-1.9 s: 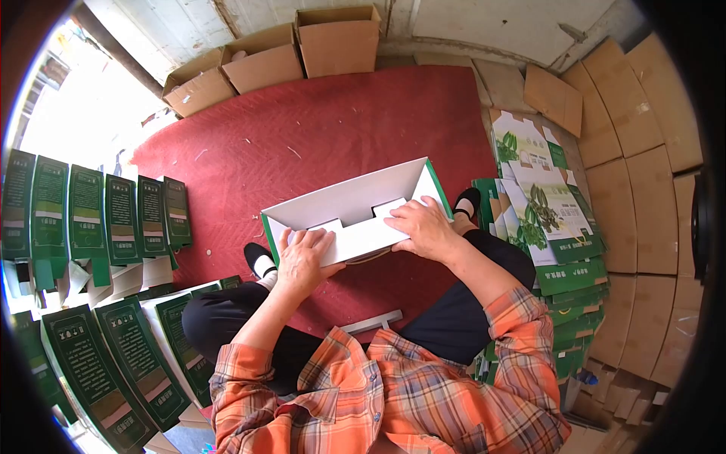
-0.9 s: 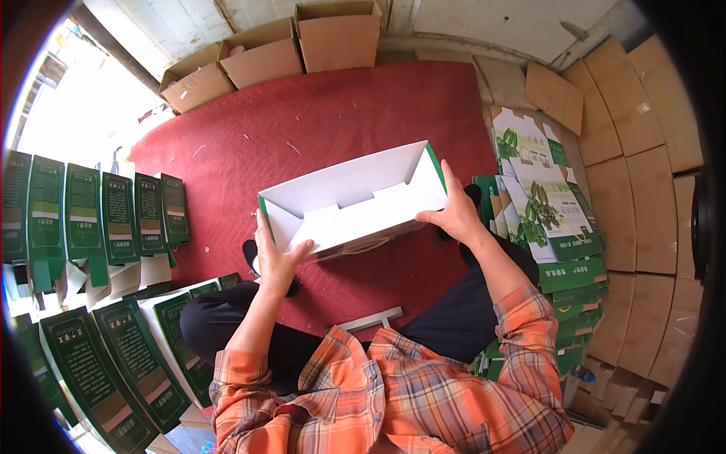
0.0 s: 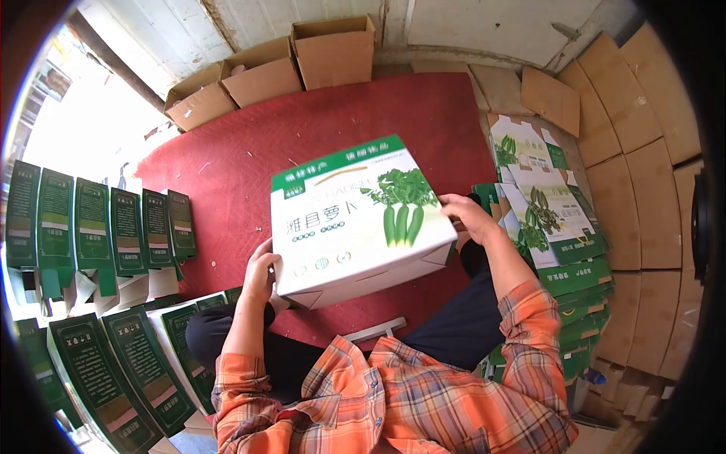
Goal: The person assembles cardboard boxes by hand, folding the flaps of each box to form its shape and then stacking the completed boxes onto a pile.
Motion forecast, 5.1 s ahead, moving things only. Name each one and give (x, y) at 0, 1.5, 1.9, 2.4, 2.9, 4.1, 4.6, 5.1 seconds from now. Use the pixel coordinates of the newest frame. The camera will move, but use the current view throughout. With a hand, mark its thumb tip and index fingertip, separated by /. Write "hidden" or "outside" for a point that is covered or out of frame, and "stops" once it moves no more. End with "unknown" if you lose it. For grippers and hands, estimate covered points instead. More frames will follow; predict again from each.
green and white printed gift box: (361, 225) (354, 231) (353, 231) (354, 229) (353, 231) (334, 165) hidden hidden
left hand: (276, 250)/(285, 235) (307, 244)/(296, 226) (328, 272)/(319, 227) (328, 267)/(326, 228) (327, 266)/(323, 225) (316, 225)/(276, 188) unknown
right hand: (441, 201)/(431, 198) (407, 212)/(413, 198) (396, 227)/(399, 208) (399, 249)/(386, 216) (388, 257)/(375, 211) (405, 189)/(412, 158) (419, 180)/(419, 164) (413, 195)/(410, 180)

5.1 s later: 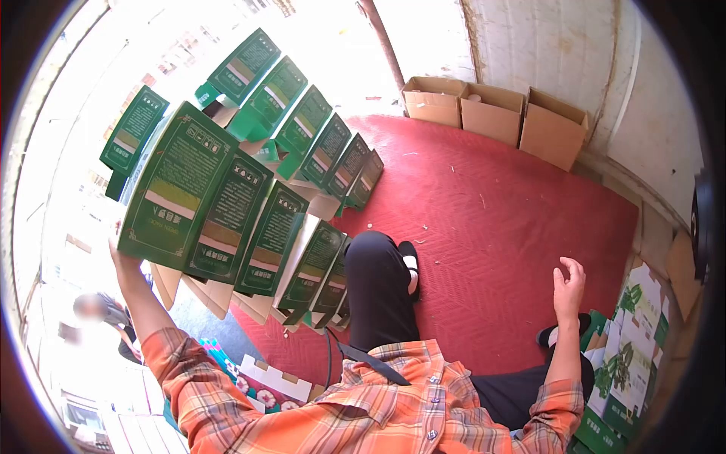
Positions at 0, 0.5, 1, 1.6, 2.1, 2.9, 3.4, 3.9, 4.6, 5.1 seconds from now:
green and white printed gift box: (626, 380) (626, 380) (626, 380) (626, 380) (626, 380) (626, 380) (625, 379) (633, 375) (661, 306) (553, 231)
left hand: (119, 219)/(128, 210) (94, 220)/(99, 221) (372, 276)/(373, 262) (355, 278)/(357, 273) (327, 269)/(323, 264) (347, 232)/(349, 225) (480, 252)/(495, 237) (469, 256)/(479, 245) (512, 237)/(513, 241) (471, 189)/(479, 195)
right hand: (558, 268)/(563, 257) (556, 271)/(560, 260) (554, 270)/(557, 260) (539, 266)/(540, 255) (534, 273)/(537, 262) (567, 277)/(572, 265) (611, 397)/(602, 398) (621, 402)/(614, 400) unknown

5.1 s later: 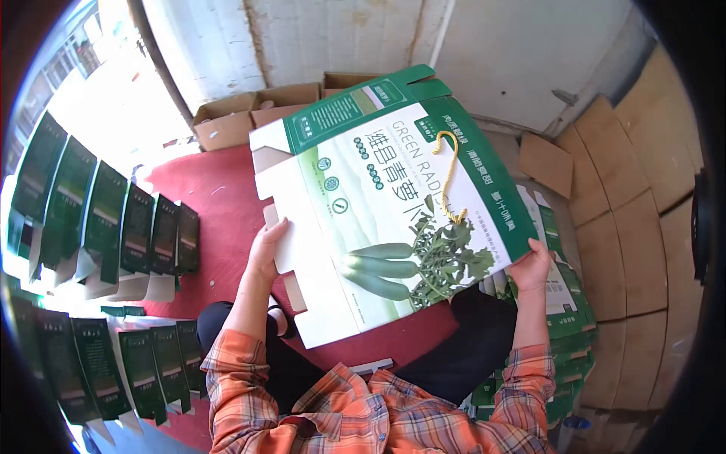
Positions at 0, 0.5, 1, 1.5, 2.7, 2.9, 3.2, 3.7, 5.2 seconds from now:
green and white printed gift box: (391, 204) (310, 213) (342, 273) (355, 275) (350, 253) (350, 253) (352, 248) (351, 248) (351, 255)
left hand: (285, 213)/(297, 213) (289, 247)/(292, 239) (341, 260)/(337, 259) (332, 247)/(327, 248) (283, 217)/(286, 219) (278, 221)/(280, 219) (294, 236)/(303, 222) (304, 235)/(299, 217) (282, 231)/(275, 219)
right hand: (531, 234)/(518, 217) (444, 226)/(440, 221) (390, 251)/(394, 225) (424, 268)/(425, 264) (424, 244)/(428, 245) (417, 238)/(428, 242) (416, 236)/(429, 241) (415, 230)/(428, 197) (411, 232)/(406, 208)

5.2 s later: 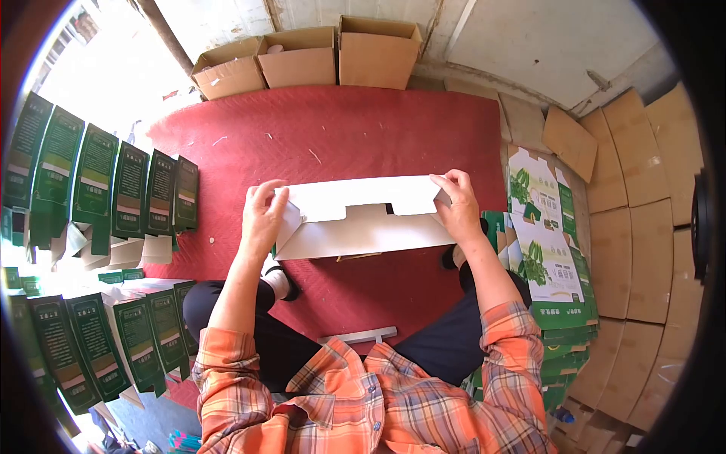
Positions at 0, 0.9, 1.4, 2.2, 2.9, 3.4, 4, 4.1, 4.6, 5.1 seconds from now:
green and white printed gift box: (363, 217) (367, 219) (365, 243) (365, 212) (367, 235) (371, 237) (371, 239) (371, 236) stops
left hand: (287, 190)/(279, 176) (320, 215)/(308, 181) (276, 207)/(296, 224) (285, 227)/(288, 223) (301, 252)/(283, 205) (310, 270)/(295, 208) (323, 268)/(307, 211) (327, 257)/(307, 215) (318, 239)/(309, 217) (335, 265)/(347, 224)
right hand: (434, 199)/(432, 172) (413, 204)/(427, 171) (448, 196)/(438, 213) (449, 225)/(448, 211) (443, 249)/(453, 229) (449, 248)/(455, 206) (430, 243)/(435, 216) (425, 231)/(426, 214) (421, 235)/(422, 218) (402, 265)/(402, 222)

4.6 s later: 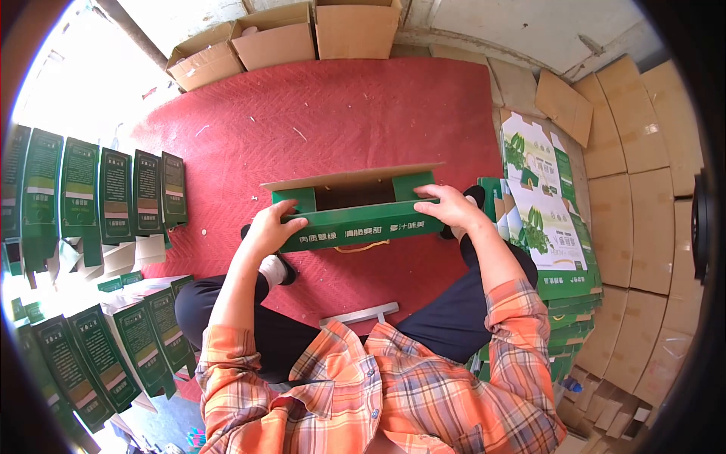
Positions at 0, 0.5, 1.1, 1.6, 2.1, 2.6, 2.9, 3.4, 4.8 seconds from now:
green and white printed gift box: (357, 211) (356, 211) (356, 211) (361, 208) (363, 191) (295, 128) (232, 161) (222, 186) (180, 189)
left hand: (306, 220)/(294, 198) (327, 245)/(335, 202) (327, 237)/(334, 202) (327, 243)/(336, 201) (325, 232)/(325, 200) (274, 172)/(259, 165) (231, 182)/(231, 182) (215, 198)/(218, 193) (246, 157)/(243, 148)
right hand: (414, 207)/(414, 188) (396, 240)/(393, 195) (396, 227)/(386, 200) (387, 234)/(380, 192) (391, 231)/(380, 181) (417, 191)/(415, 163) (406, 206)/(401, 181) (393, 206)/(389, 186) (510, 189)/(516, 175)

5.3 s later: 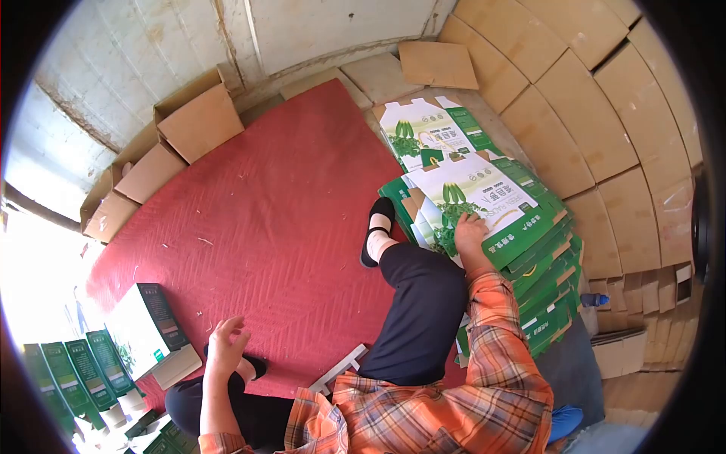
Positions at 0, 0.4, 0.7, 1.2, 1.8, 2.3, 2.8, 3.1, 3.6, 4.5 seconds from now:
green and white printed gift box: (479, 207) (492, 163) (446, 92) (181, 257) (226, 291) (248, 291) (217, 313) (221, 320) (227, 312) (231, 329)
left hand: (247, 332)/(241, 316) (242, 320)/(238, 301) (210, 311)/(201, 289) (97, 337)/(104, 313) (159, 332)/(164, 323) (211, 349)/(190, 319) (181, 350)/(164, 335) (176, 357)/(167, 346) (207, 343)/(149, 314) (238, 363)/(209, 331)
right hand: (463, 221)/(469, 208) (511, 172)/(511, 175) (535, 112)/(533, 104) (363, 202)/(347, 180) (299, 206)/(345, 146) (324, 214)/(319, 177) (320, 268)/(290, 236) (326, 278)/(300, 237) (326, 272)/(313, 243) (298, 315)/(289, 272)

